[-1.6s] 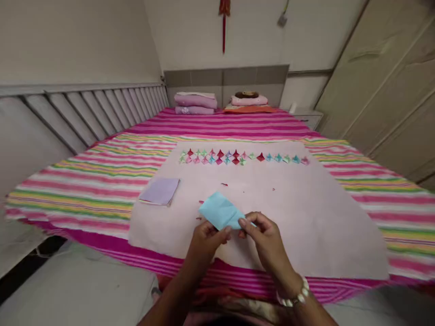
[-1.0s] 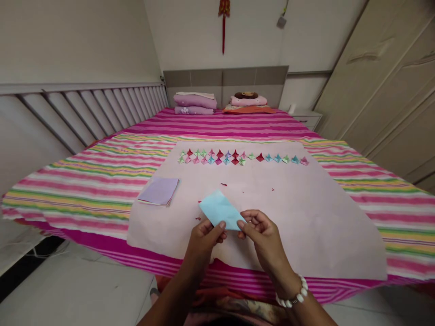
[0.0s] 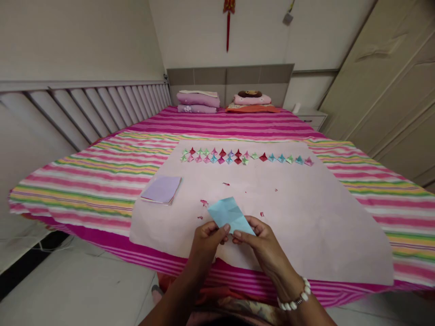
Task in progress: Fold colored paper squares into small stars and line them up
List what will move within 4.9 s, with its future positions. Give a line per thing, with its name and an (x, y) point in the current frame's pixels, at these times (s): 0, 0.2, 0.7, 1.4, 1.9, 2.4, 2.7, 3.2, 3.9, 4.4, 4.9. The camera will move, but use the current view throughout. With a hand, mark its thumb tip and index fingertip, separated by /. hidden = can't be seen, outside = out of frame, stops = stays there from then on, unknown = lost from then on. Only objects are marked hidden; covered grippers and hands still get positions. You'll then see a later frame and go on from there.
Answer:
light blue origami paper: (229, 216) (226, 214) (242, 237) (237, 226) (235, 218) (233, 217) (234, 218) (231, 212) (235, 214) (228, 211) (231, 213)
left hand: (230, 225)/(228, 233) (225, 221)/(221, 236) (237, 236)/(235, 241) (230, 234)/(230, 225) (228, 230)/(234, 226) (221, 231)/(229, 224) (225, 234)/(231, 229) (226, 233)/(229, 229) (224, 221)/(225, 210) (230, 230)/(229, 225) (230, 228)/(226, 227)
right hand: (235, 230)/(234, 222) (237, 233)/(233, 220) (243, 226)/(241, 219) (247, 238)/(245, 236) (245, 236)/(244, 228) (247, 239)/(245, 231) (246, 237)/(243, 231) (244, 235)/(244, 234) (245, 226)/(250, 236) (246, 221)/(249, 230) (245, 220)/(249, 229)

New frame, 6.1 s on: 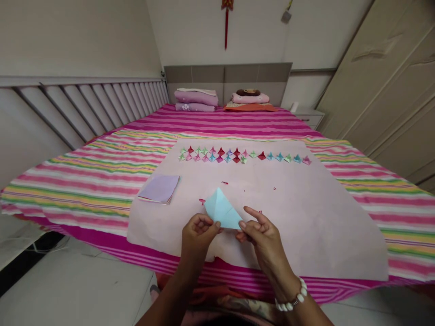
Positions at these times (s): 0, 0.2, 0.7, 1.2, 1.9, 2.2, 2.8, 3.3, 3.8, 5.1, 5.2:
light blue origami paper: (222, 211) (232, 213) (224, 222) (234, 226) (233, 223) (231, 220) (240, 219) (240, 217) (239, 218) (241, 221) (242, 222)
left hand: (222, 222)/(211, 225) (222, 223)/(215, 218) (220, 214)/(226, 215) (229, 219)/(229, 230) unknown
right hand: (241, 221)/(243, 207) (248, 216)/(254, 200) (252, 212)/(252, 197) (235, 226)/(240, 231) (243, 239)/(237, 229) (242, 232)/(242, 236) (247, 220)/(252, 229) (247, 217)/(252, 222) (245, 217)/(251, 225) (243, 213)/(244, 226) (249, 208)/(247, 216)

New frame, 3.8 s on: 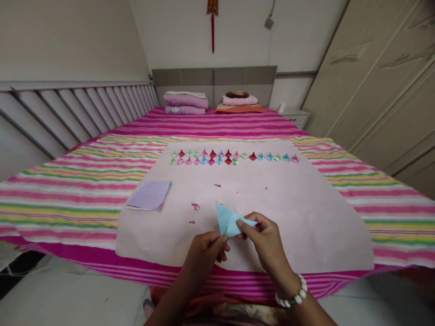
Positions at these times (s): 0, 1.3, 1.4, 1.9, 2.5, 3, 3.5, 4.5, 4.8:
light blue origami paper: (231, 222) (233, 225) (235, 225) (227, 221) (224, 224) (225, 227) (220, 227) (234, 256) (234, 257)
left hand: (229, 236)/(228, 251) (232, 237)/(231, 257) (233, 238)/(232, 258) (226, 233)/(226, 251) (220, 234)/(218, 250) (219, 230)/(223, 235) (216, 236)/(218, 235) (226, 249)/(222, 262) (226, 249)/(222, 260)
right hand: (237, 220)/(243, 228) (234, 216)/(236, 230) (240, 211)/(239, 219) (233, 221)/(231, 240) (243, 220)/(238, 232) (235, 225)/(234, 230) (234, 224)/(233, 236) (232, 227)/(231, 233) (233, 227)/(232, 235)

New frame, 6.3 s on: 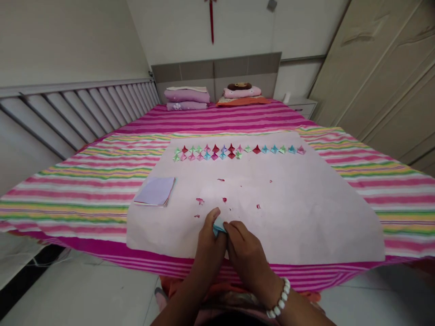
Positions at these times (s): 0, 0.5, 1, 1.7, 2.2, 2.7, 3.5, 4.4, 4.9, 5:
light blue origami paper: (220, 230) (228, 231) (232, 237) (232, 248) (228, 233) (231, 222) (225, 223) (225, 234) (231, 226) (231, 226)
left hand: (222, 230)/(218, 209) (221, 235)/(225, 213) (225, 239)/(227, 222) (227, 224)/(225, 233) (217, 216)/(216, 226) (222, 218)/(219, 225) (227, 230)/(228, 229) (223, 216)/(222, 221) (228, 234)/(217, 221) (228, 234)/(218, 222)
right hand: (231, 232)/(219, 226) (240, 226)/(230, 224) (243, 226)/(236, 230) (228, 228)/(232, 235) (239, 219)/(241, 223) (225, 228)/(227, 231) (230, 234)/(236, 243) (228, 235)/(236, 243) (236, 229)/(236, 211) (236, 230)/(235, 213)

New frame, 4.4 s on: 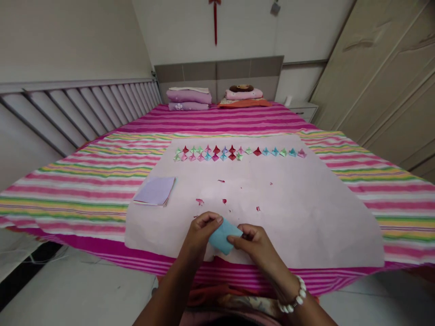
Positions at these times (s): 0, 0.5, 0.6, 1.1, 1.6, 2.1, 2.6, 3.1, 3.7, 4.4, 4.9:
light blue origami paper: (224, 235) (231, 227) (231, 227) (231, 229) (230, 230) (229, 229) (230, 231) (229, 234) (230, 232) (231, 227) (230, 228)
left hand: (223, 217)/(222, 223) (228, 235)/(217, 222) (228, 235)/(218, 223) (225, 234)/(220, 222) (222, 236)/(226, 235) (228, 241)/(225, 216) (231, 238)/(229, 228) (229, 237)/(230, 235) (230, 236)/(230, 235) (231, 230)/(229, 222) (230, 227)/(227, 237)
right hand: (227, 237)/(235, 245) (236, 230)/(236, 212) (236, 231)/(236, 214) (235, 232)/(234, 216) (238, 234)/(235, 226) (238, 234)/(238, 234) (237, 236)/(237, 236) (238, 237)/(236, 233) (243, 236)/(240, 237) (233, 231)/(238, 236) (233, 229)/(243, 237)

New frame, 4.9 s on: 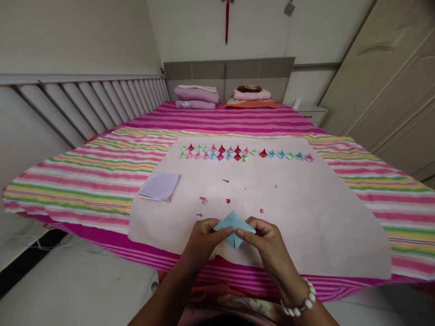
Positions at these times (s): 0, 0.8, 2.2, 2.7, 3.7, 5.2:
light blue origami paper: (235, 228) (232, 215) (237, 239) (237, 243) (238, 238) (239, 240)
left hand: (234, 227)/(230, 237) (233, 222)/(232, 224) (234, 234)/(238, 230) (235, 235)/(233, 240) (236, 229)/(235, 235) (233, 235)/(224, 235)
right hand: (238, 230)/(246, 238) (245, 224)/(238, 220) (242, 233)/(242, 232) (246, 238)/(244, 238) (241, 230)/(242, 236) (241, 229)/(239, 231)

